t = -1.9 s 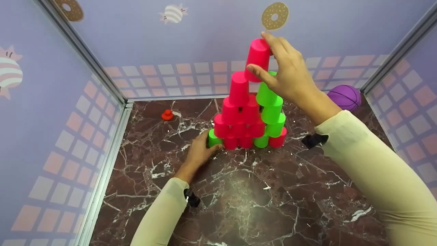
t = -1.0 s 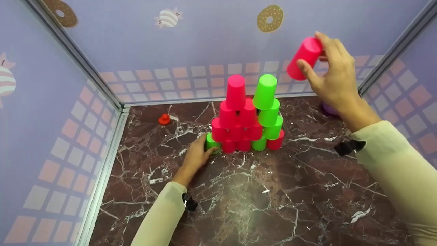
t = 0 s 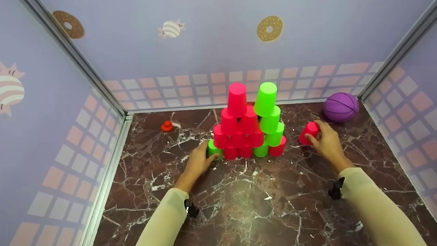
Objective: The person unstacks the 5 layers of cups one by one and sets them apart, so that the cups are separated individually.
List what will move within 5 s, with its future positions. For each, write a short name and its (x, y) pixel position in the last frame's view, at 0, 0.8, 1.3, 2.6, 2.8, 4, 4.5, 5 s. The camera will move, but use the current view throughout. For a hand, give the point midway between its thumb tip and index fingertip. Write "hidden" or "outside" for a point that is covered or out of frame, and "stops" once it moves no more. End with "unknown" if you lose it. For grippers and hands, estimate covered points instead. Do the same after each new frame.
pink plastic cup: (309, 133) (301, 139) stops
green plastic cup: (266, 99) (266, 99) (266, 99) (295, 93) (304, 96) (326, 132) (321, 136) (320, 137)
right hand: (308, 125) (302, 120) (281, 84) (298, 83) (307, 85) (327, 124) (322, 129) (322, 129)

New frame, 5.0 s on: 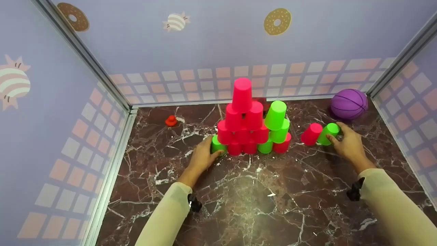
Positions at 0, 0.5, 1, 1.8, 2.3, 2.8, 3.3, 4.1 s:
pink plastic cup: (242, 95) (242, 95) (242, 95) (242, 95) (243, 93) (269, 87) (299, 83) (347, 112)
right hand: (329, 126) (333, 119) (302, 91) (243, 84) (241, 86) (268, 78) (299, 75) (347, 102)

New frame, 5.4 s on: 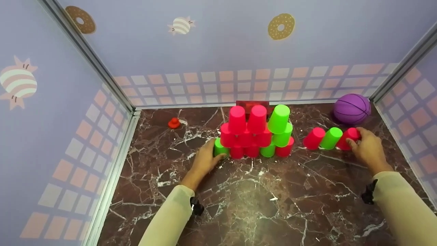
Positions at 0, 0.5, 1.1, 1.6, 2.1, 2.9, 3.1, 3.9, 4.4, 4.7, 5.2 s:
green plastic cup: (279, 119) (279, 119) (279, 119) (279, 119) (279, 119) (275, 120) (277, 118) (315, 127) (318, 148) (315, 153) (312, 155)
right hand: (350, 131) (349, 132) (348, 132) (350, 116) (305, 104) (278, 110) (281, 109) (321, 117) (323, 138) (319, 143) (318, 146)

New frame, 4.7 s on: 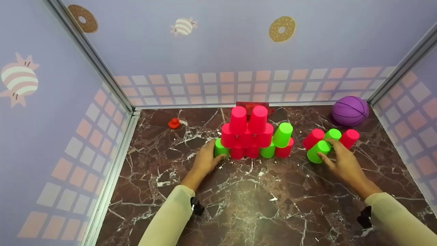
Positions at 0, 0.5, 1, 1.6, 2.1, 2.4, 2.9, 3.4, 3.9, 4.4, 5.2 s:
pink plastic cup: (258, 119) (258, 119) (258, 119) (258, 119) (258, 119) (258, 119) (258, 119) (258, 119) (260, 118) (275, 117) (311, 117)
right hand: (319, 144) (318, 147) (317, 146) (315, 140) (299, 120) (281, 113) (262, 110) (255, 111) (258, 111) (273, 109) (310, 110)

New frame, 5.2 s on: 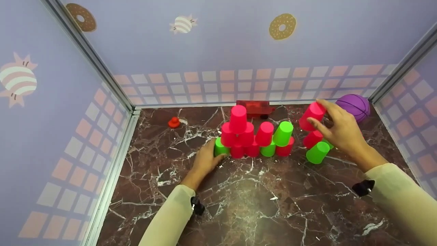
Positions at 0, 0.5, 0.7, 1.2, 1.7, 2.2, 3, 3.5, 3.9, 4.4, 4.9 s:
pink plastic cup: (312, 116) (333, 127) (338, 131) (345, 140) (338, 150) (335, 151) stops
right hand: (311, 109) (331, 119) (337, 123) (342, 131) (336, 142) (334, 145) (335, 135) (310, 116) (280, 110) (249, 110) (235, 110)

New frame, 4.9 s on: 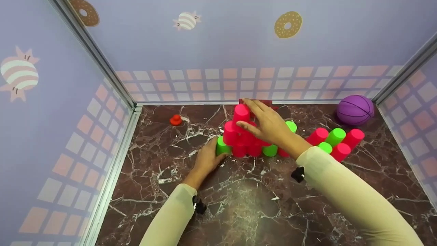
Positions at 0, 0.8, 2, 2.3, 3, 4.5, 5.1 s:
pink plastic cup: (241, 117) (255, 113) (314, 113) (329, 117) (358, 136) (355, 153) (354, 154)
right hand: (238, 109) (254, 105) (315, 104) (331, 109) (361, 126) (355, 147) (357, 135)

